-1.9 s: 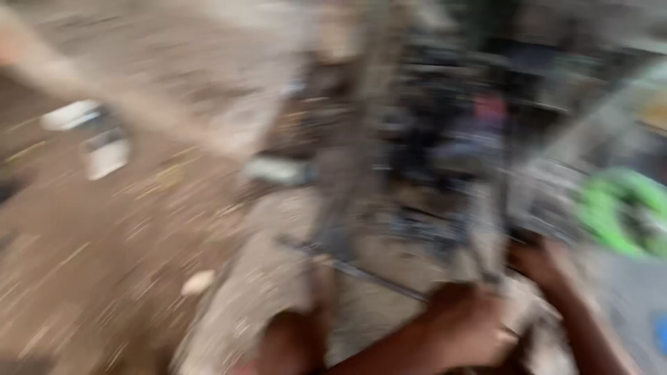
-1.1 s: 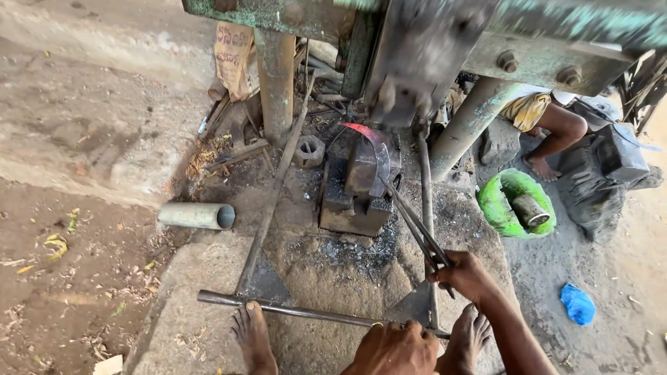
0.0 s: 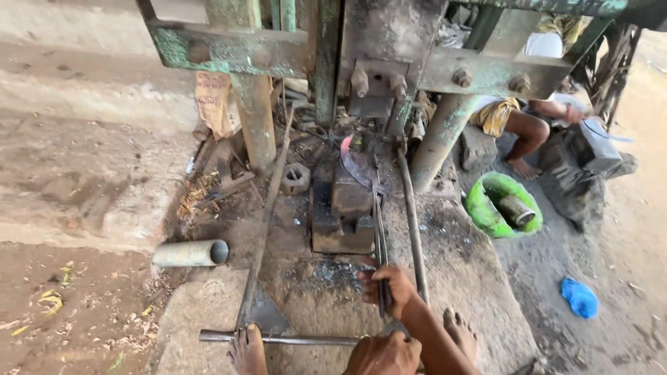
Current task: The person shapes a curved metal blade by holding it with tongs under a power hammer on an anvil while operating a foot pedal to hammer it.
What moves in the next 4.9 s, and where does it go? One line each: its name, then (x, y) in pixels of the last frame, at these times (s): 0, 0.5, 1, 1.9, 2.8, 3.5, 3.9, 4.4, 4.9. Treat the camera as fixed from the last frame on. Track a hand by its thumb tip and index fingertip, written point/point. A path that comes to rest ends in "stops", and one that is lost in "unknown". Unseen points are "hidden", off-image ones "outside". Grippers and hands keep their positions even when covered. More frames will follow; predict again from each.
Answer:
long metal tongs: (380, 240) (389, 232) (388, 223) (394, 224) (391, 224) (392, 222) (400, 231) (419, 241) (423, 250)
curved metal blade: (354, 170) (365, 173) (367, 167) (370, 162) (369, 166) (372, 163) (376, 168) (385, 181) (379, 188)
left hand: (259, 322)/(253, 315) (440, 340)/(428, 307) (390, 250)/(368, 244) (399, 251)/(395, 265) (395, 250)/(394, 257) (397, 248)/(395, 258) (406, 258)/(404, 269) (433, 269)/(433, 280) (440, 284)/(439, 296)
right hand: (375, 272)/(364, 261) (387, 262)/(382, 264) (380, 266)/(375, 274) (389, 259)/(381, 256) (385, 256)/(377, 255) (384, 255)/(378, 254) (395, 266)/(388, 266) (418, 277)/(413, 281) (428, 295)/(423, 294)

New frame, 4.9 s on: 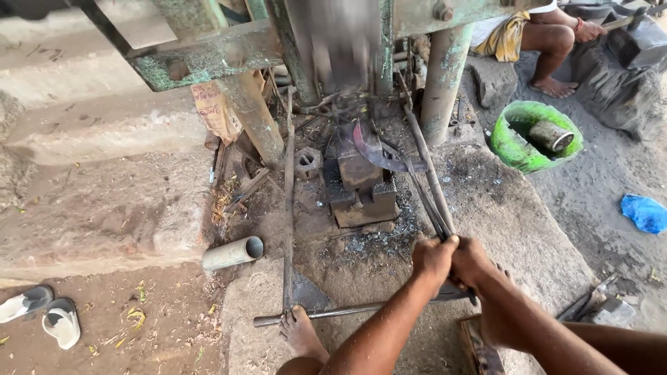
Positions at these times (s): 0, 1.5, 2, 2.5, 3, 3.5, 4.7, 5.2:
long metal tongs: (430, 208) (396, 189) (401, 195) (405, 196) (409, 197) (397, 200) (394, 185) (394, 190)
curved metal blade: (373, 157) (350, 145) (351, 145) (357, 151) (354, 154) (347, 153) (363, 149) (358, 139)
left hand: (452, 238)/(455, 249) (410, 214)/(413, 229) (416, 216)/(420, 232) (423, 219)/(426, 235) (430, 223)/(437, 236) (413, 224)/(419, 237) (399, 206)/(401, 223) (404, 214)/(405, 230)
right hand: (445, 251)/(440, 251) (404, 224)/(399, 226) (409, 230)/(406, 233) (412, 231)/(413, 237) (421, 237)/(419, 243) (405, 238)/(402, 243) (392, 219)/(388, 221) (395, 225)/(391, 232)

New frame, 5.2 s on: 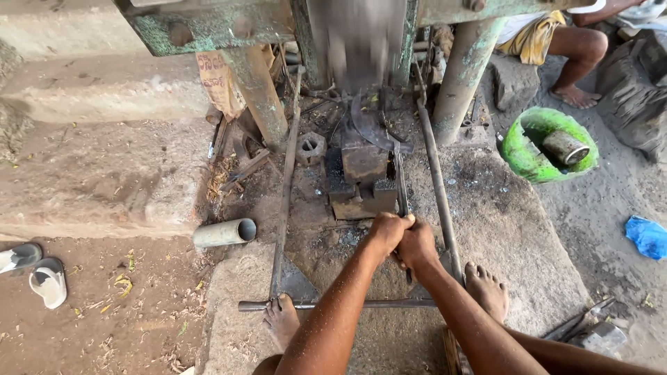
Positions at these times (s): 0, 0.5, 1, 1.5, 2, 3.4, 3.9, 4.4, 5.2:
long metal tongs: (401, 191) (413, 194) (436, 196) (471, 207) hidden hidden hidden hidden (442, 192)
curved metal blade: (368, 132) (378, 136) (394, 144) (422, 147) hidden hidden hidden hidden (411, 145)
left hand: (409, 217)/(409, 234) (421, 223)/(421, 240) (453, 226)/(455, 239) (487, 238)/(490, 249) (428, 230)/(414, 238) unknown
right hand: (398, 228)/(394, 234) (409, 236)/(406, 244) (439, 240)/(438, 243) (463, 257)/(462, 258) (455, 295)/(451, 285) (527, 328)/(527, 321) outside (591, 346)/(591, 348) (441, 235)/(436, 242)

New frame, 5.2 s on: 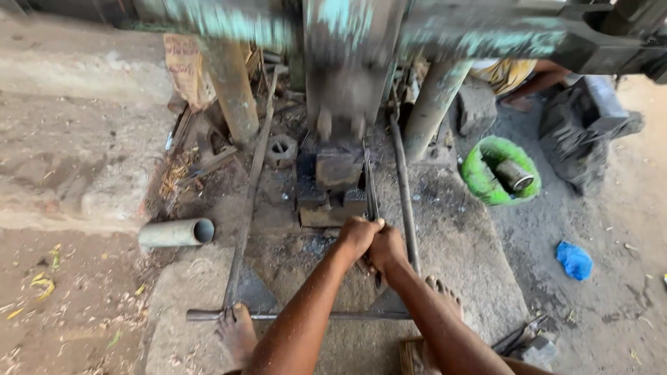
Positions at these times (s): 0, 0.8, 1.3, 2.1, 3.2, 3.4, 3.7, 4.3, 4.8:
long metal tongs: (371, 195) (353, 195) (362, 199) (371, 206) (365, 199) (359, 192) (342, 192) (349, 182) (369, 200)
curved metal blade: (344, 149) (309, 147) (312, 147) (312, 154) (320, 141) (329, 141) (321, 144) (323, 126) (332, 145)
left hand: (379, 220)/(379, 238) (369, 220)/(372, 236) (380, 225)/(382, 237) (394, 229)/(397, 244) (374, 229)/(377, 241) (365, 221)/(368, 230) (351, 215)/(352, 226) (350, 208)/(348, 219) (375, 226)/(373, 239)
right hand: (369, 234)/(365, 241) (360, 237)/(359, 243) (371, 240)/(372, 243) (382, 252)/(385, 255) (363, 242)/(360, 250) (353, 235)/(350, 241) (336, 225)/(334, 232) (349, 211)/(339, 213) (379, 225)/(367, 231)

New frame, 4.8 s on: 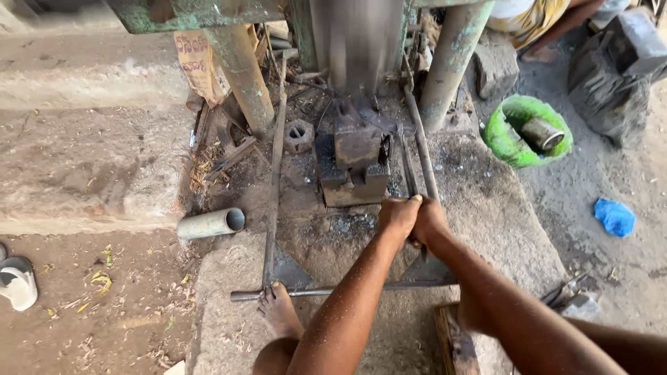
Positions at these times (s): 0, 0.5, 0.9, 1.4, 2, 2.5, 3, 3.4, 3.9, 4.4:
long metal tongs: (411, 173) (433, 181) (435, 189) (412, 176) (396, 160) (397, 165) (403, 175) (406, 182) (401, 188) (380, 185)
curved metal blade: (371, 117) (387, 125) (375, 125) (369, 116) (362, 111) (355, 110) (360, 121) (362, 128) (359, 133) (337, 114)
left hand: (417, 199)/(415, 213) (448, 209)/(445, 223) (454, 217)/(447, 233) (427, 203)/(425, 216) (407, 184)/(405, 196) (414, 190)/(409, 206) (422, 199)/(419, 214) (427, 207)/(425, 224) (419, 211)/(417, 229) (360, 196)/(364, 213)
right hand: (421, 198)/(408, 205) (435, 223)/(435, 220) (440, 230)/(438, 232) (412, 215)/(410, 223) (398, 196)/(394, 200) (400, 207)/(399, 211) (407, 213)/(407, 219) (413, 225)/(413, 232) (407, 230)/(406, 234) (379, 221)/(376, 226)

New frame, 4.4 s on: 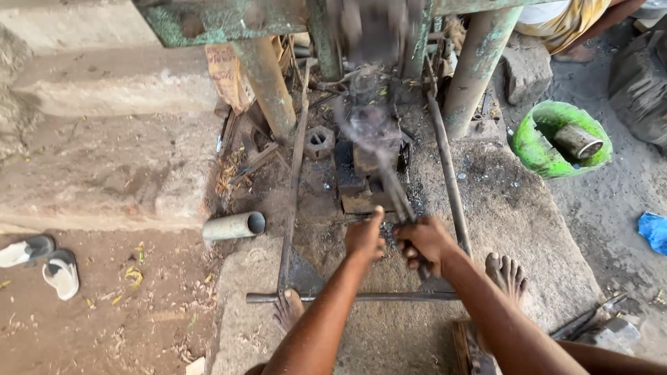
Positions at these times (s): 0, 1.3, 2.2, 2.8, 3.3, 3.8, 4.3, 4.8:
long metal tongs: (398, 198) (389, 187) (387, 183) (389, 193) (369, 194) (356, 199) (346, 204) (340, 218)
curved metal blade: (356, 129) (376, 123) (372, 117) (366, 139) (367, 133) (365, 134) (362, 147) (362, 149)
left hand: (379, 208)/(383, 226) (407, 200)/(401, 212) (407, 199)/(403, 210) (393, 210)/(394, 219) (380, 202)/(387, 216) (366, 212)/(373, 226) (352, 223)/(357, 237) (343, 239)/(349, 251)
right hand: (397, 234)/(394, 239) (404, 231)/(405, 239) (400, 227)/(410, 240) (399, 234)/(406, 248) (382, 254)/(388, 262) (360, 262)/(366, 270) (342, 271)/(346, 277) (332, 290)/(337, 290)

